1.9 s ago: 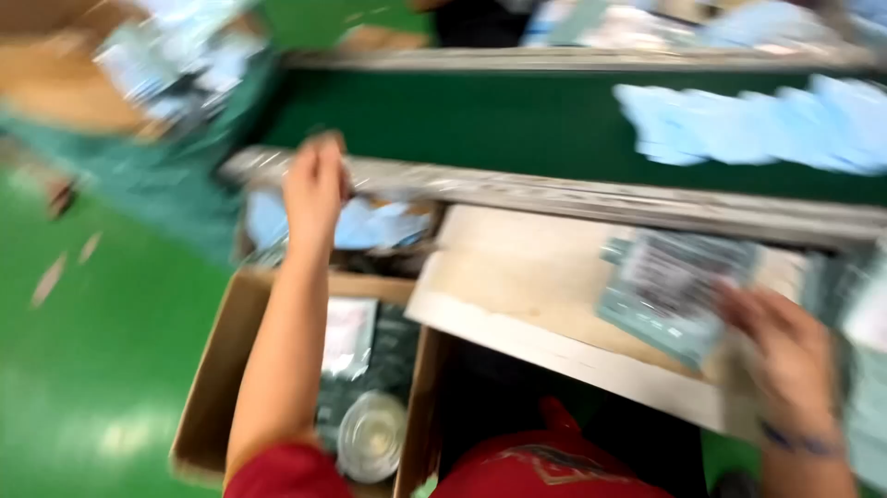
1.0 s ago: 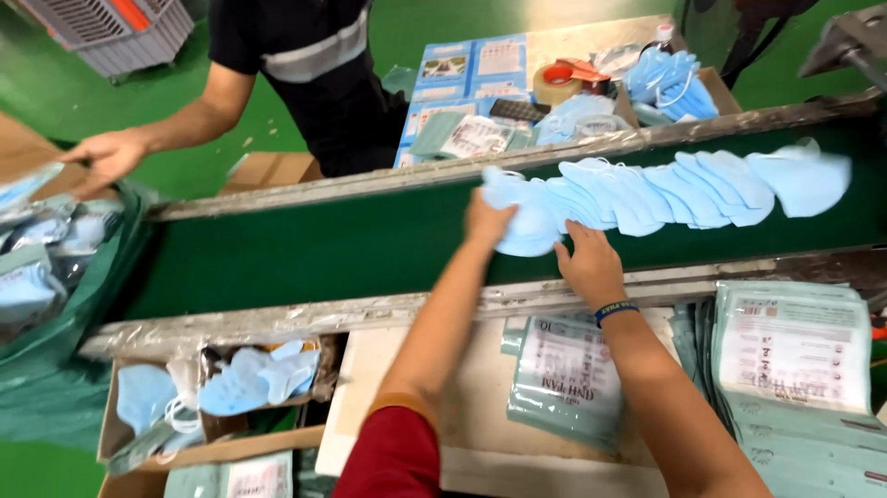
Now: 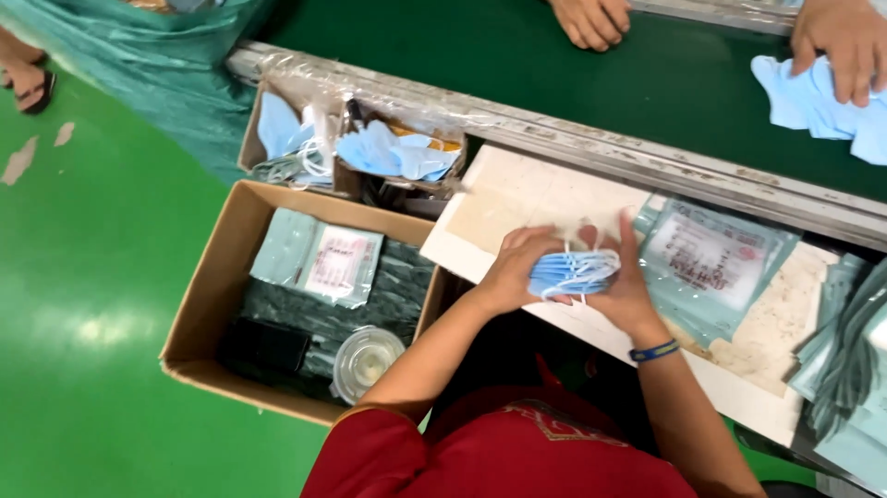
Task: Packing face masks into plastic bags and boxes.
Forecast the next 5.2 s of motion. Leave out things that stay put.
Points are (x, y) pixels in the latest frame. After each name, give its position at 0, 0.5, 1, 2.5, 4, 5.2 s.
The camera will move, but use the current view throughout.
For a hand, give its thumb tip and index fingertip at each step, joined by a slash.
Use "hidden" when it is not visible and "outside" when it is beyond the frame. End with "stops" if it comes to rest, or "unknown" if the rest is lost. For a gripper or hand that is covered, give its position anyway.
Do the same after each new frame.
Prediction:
stack of blue face masks: (572, 273) (606, 247) (608, 260) (605, 262) (651, 359) (657, 266)
printed plastic mask bag: (707, 266) (707, 266) (707, 266) (707, 266) (715, 249) (667, 266)
left hand: (567, 306)/(565, 247) (514, 222)/(518, 183) (402, 148)/(407, 144) (466, 204)/(451, 142) (640, 351)/(672, 301) (618, 291)/(635, 284)
right hand: (565, 289)/(606, 220) (595, 285)/(602, 250) (617, 278)/(612, 257) (611, 281)/(609, 266) (683, 297)/(693, 293) (623, 310)/(630, 280)

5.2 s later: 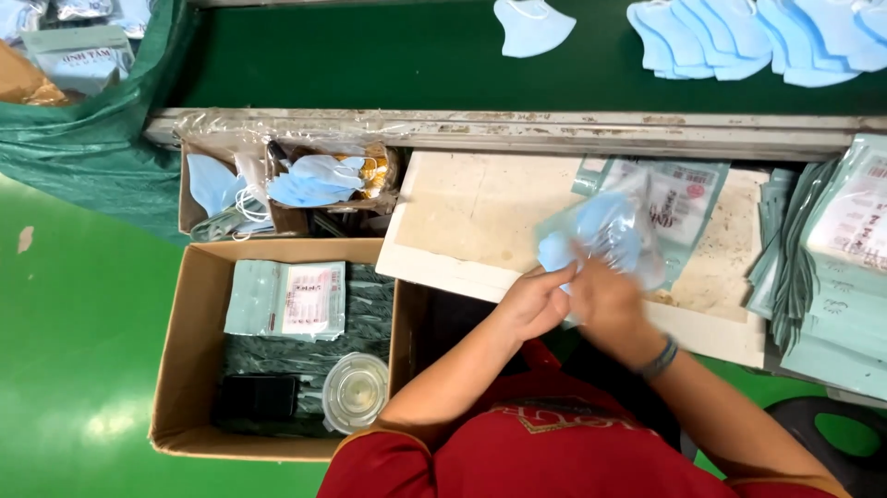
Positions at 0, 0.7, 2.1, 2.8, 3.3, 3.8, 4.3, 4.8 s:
stack of blue face masks: (593, 235) (588, 340) (610, 331) outside hidden hidden hidden hidden
printed plastic mask bag: (604, 232) (591, 326) (604, 323) outside hidden hidden hidden hidden
single blue face mask: (534, 28) (534, 28) (534, 28) (534, 28) (562, 10) (258, 196) (329, 191) hidden
left hand: (570, 267)/(585, 255) (575, 319)/(567, 313) (593, 322)/(585, 283) (203, 42)/(229, 57) (565, 38)/(563, 39) (254, 208)/(249, 195) (306, 163)/(305, 163) (477, 82)/(448, 77)
right hand: (573, 285)/(572, 255) (596, 310)/(599, 304) (635, 300)/(628, 293) (724, 268)/(711, 274) (682, 265)/(677, 283) (691, 248)/(686, 262) (707, 285)/(702, 289) (593, 97)/(593, 90)

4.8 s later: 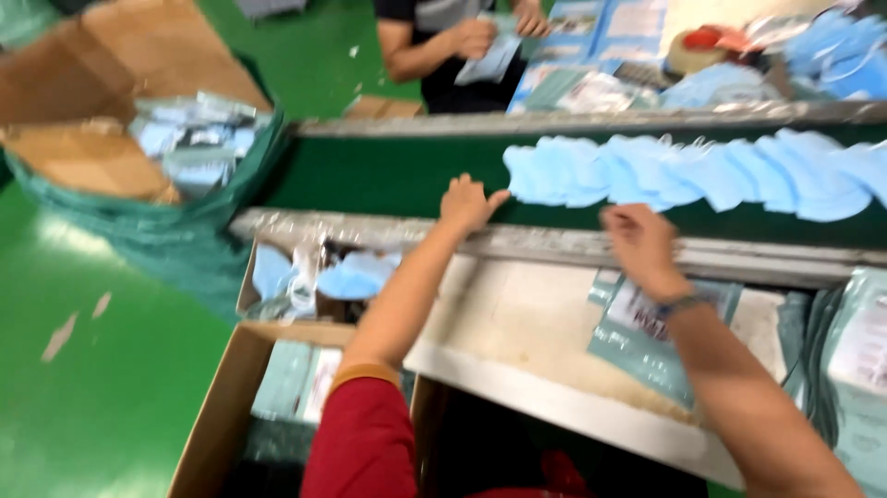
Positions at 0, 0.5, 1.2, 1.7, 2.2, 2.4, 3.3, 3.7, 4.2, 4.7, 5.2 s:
stack of blue face masks: (561, 172) (570, 137) (511, 352) (526, 341) (539, 341) (536, 358) (588, 378) (604, 418) (626, 442) (634, 449) (594, 368)
left hand: (510, 193)/(485, 187) (556, 174)/(523, 152) (511, 378)/(517, 329) (364, 260)/(367, 252) (536, 329)/(530, 313) (523, 354)/(530, 295) (542, 422)/(552, 389) (573, 422)/(606, 398) (618, 430)/(640, 406) (630, 430)/(645, 403) (581, 363)/(592, 338)
right hand: (608, 217)/(609, 211) (568, 198)/(584, 177) (539, 380)/(544, 353) (566, 346)/(564, 324) (552, 360)/(548, 347) (549, 377)/(546, 353) (576, 404)/(570, 388) (637, 374)/(643, 378) (651, 363)/(654, 364) (652, 344)/(644, 327) (640, 339)/(627, 330)

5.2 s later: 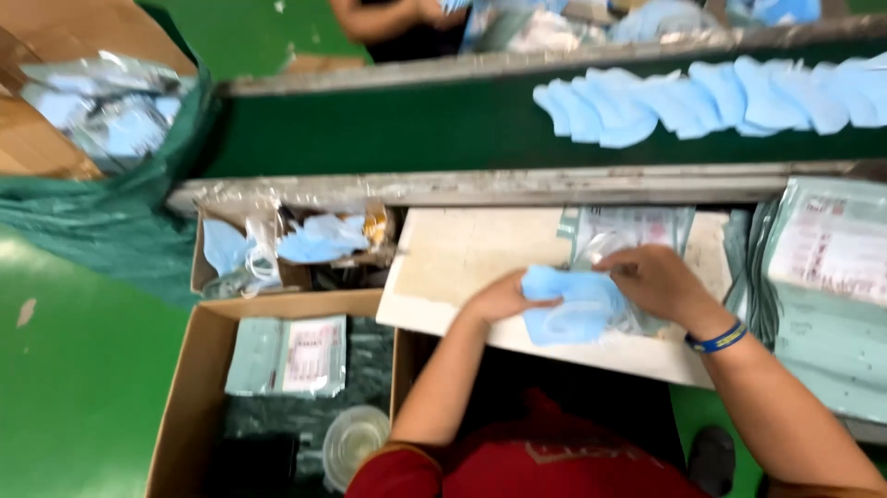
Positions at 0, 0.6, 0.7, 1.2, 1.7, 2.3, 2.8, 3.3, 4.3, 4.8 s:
stack of blue face masks: (571, 304) (572, 263) (589, 262) (600, 374) (589, 389) (39, 10) hidden hidden hidden hidden
printed plastic mask bag: (626, 277) (612, 252) (602, 261) (602, 363) (589, 380) (39, 13) hidden hidden hidden hidden
stack of blue face masks: (596, 108) (596, 108) (596, 108) (596, 108) (596, 108) (596, 108) (634, 100) (585, 138) (501, 304) (506, 305)
left hand: (558, 307)/(567, 283) (551, 286)/(564, 275) (543, 290)/(568, 285) (568, 363)/(566, 351) (569, 352)/(556, 349) (407, 198)/(399, 184) (608, 109)/(560, 107) (560, 178)/(533, 134) (500, 319)/(500, 280) (507, 314)/(511, 294)
right hand: (613, 276)/(600, 270) (558, 306)/(563, 261) (550, 319)/(549, 276) (592, 365)/(588, 346) (617, 352)/(614, 344) (600, 168)/(608, 155) (620, 146)/(653, 121) (633, 149)/(623, 130) (527, 334)/(531, 294) (546, 307)/(526, 303)

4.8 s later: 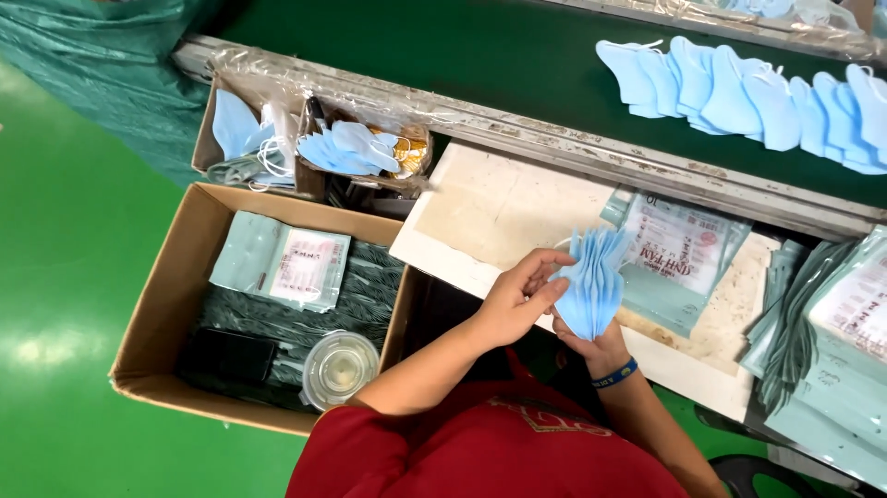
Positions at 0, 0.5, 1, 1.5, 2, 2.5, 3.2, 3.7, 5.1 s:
stack of blue face masks: (592, 282) (587, 282) (589, 291) (637, 308) (654, 305) (611, 258) (618, 266) (604, 269) (554, 276)
small bunch of blue face masks: (349, 149) (349, 149) (349, 149) (363, 150) (370, 118) (545, 227) (546, 233) (532, 212) (366, 147)
left hand: (564, 285)/(573, 264) (562, 278)/(562, 278) (568, 279)/(572, 265) (338, 127)/(361, 126) (346, 118)/(354, 107) (519, 238)/(523, 225) (552, 275)/(542, 254) (507, 211)/(513, 200) (529, 299)/(551, 238)
right hand: (588, 281)/(566, 272) (584, 285)/(564, 278) (559, 302)/(542, 292) (620, 328)/(620, 315) (656, 310)/(640, 297) (581, 277)/(589, 237) (618, 269)/(582, 255) (591, 279)/(585, 263) (555, 299)/(564, 266)

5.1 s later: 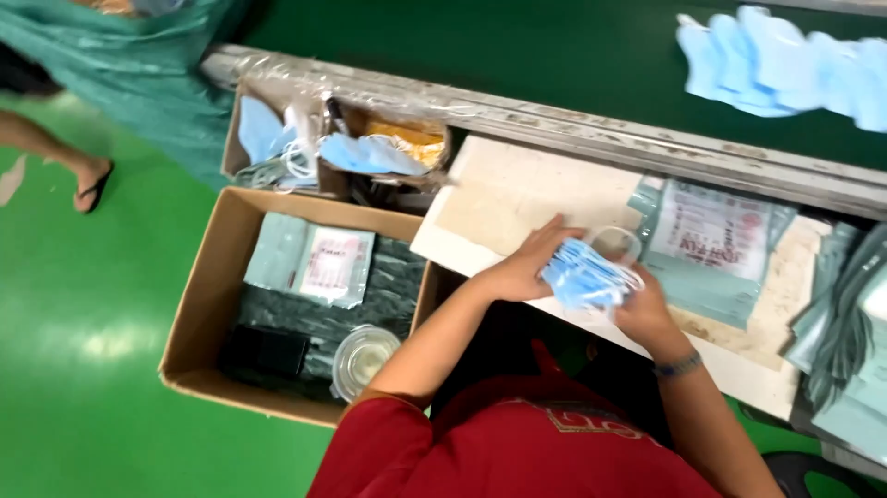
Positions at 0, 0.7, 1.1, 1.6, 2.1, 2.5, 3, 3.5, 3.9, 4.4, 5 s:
stack of blue face masks: (588, 274) (617, 270) (519, 239) (634, 361) (636, 349) (623, 278) (639, 258) (656, 277) (630, 356) (648, 364) (657, 345)
printed plastic mask bag: (708, 246) (708, 246) (721, 245) (712, 236) (711, 238) (700, 274) (714, 259) (663, 276) (644, 345) (658, 354) (663, 337)
left hand: (562, 294)/(584, 228) (586, 297)/(580, 223) (512, 254)/(517, 231) (618, 353)/(639, 326) (614, 342)/(627, 318) (615, 287)/(628, 263) (631, 268)/(628, 253) (612, 284)/(633, 280) (589, 363)/(584, 355) (641, 336)/(641, 309) (656, 337)/(652, 318)
right hand: (590, 292)/(600, 257) (584, 298)/(588, 271) (712, 309)/(704, 285) (688, 278)/(691, 257) (674, 275)/(663, 250) (670, 271)/(667, 250) (626, 280)/(641, 247) (590, 340)/(586, 296) (638, 351)/(634, 325) (672, 332)/(675, 316) (688, 308)/(688, 298)

